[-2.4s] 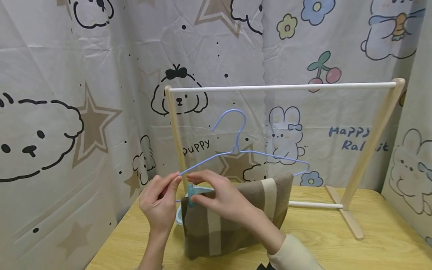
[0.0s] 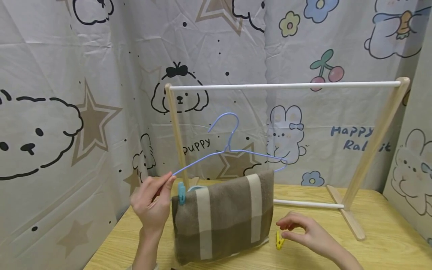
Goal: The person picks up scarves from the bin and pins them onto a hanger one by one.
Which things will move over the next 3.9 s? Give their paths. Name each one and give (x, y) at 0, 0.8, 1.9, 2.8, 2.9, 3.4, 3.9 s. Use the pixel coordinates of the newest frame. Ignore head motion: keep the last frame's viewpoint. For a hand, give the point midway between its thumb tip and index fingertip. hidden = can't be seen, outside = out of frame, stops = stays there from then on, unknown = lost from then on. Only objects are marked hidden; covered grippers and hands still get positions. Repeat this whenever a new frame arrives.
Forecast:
yellow clothespin: (279, 240) (279, 240) (282, 228) (286, 201) (287, 198) (288, 184) (287, 177)
right hand: (278, 226) (277, 230) (282, 222) (289, 196) (289, 193) (292, 183) (290, 175)

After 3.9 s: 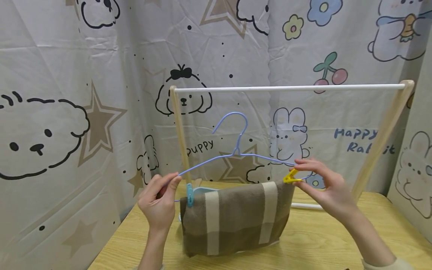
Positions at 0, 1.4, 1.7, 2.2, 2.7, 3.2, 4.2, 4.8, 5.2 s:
blue wire hanger: (237, 154) (237, 156) (239, 156) (242, 160) (245, 161) (243, 158) (255, 160) (261, 159) (270, 156)
brown striped scarf: (236, 219) (239, 224) (240, 226) (240, 230) (240, 228) (245, 224) (263, 232) (265, 226) (271, 227)
teal clothespin: (190, 195) (194, 197) (194, 198) (195, 200) (194, 199) (195, 197) (206, 201) (210, 192) (216, 189)
yellow clothespin: (292, 178) (291, 192) (293, 195) (295, 202) (294, 195) (300, 189) (319, 199) (322, 202) (330, 201)
left hand: (180, 176) (180, 176) (181, 176) (181, 177) (185, 178) (183, 178) (198, 178) (176, 169) (182, 165)
right hand: (294, 176) (288, 189) (289, 191) (293, 198) (292, 193) (301, 183) (318, 176) (323, 180) (333, 177)

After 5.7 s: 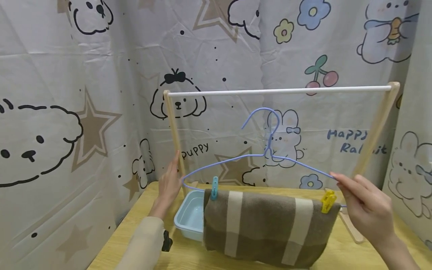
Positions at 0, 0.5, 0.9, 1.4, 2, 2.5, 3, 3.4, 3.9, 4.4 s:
blue wire hanger: (269, 155) (273, 152) (284, 146) (302, 135) (318, 123) (321, 126) (324, 123) (331, 115) (326, 122) (325, 122)
brown striped scarf: (269, 228) (274, 226) (281, 223) (297, 218) (318, 198) (323, 195) (324, 195) (326, 189) (323, 191) (320, 187)
teal clothespin: (215, 188) (219, 184) (228, 177) (242, 167) (270, 146) (282, 147) (284, 145) (286, 136) (286, 142) (284, 140)
yellow clothespin: (328, 201) (335, 201) (345, 199) (364, 192) (375, 179) (371, 177) (372, 177) (375, 172) (369, 177) (366, 176)
right hand: (331, 178) (338, 177) (350, 176) (370, 165) (384, 151) (376, 154) (380, 154) (384, 149) (374, 155) (385, 159)

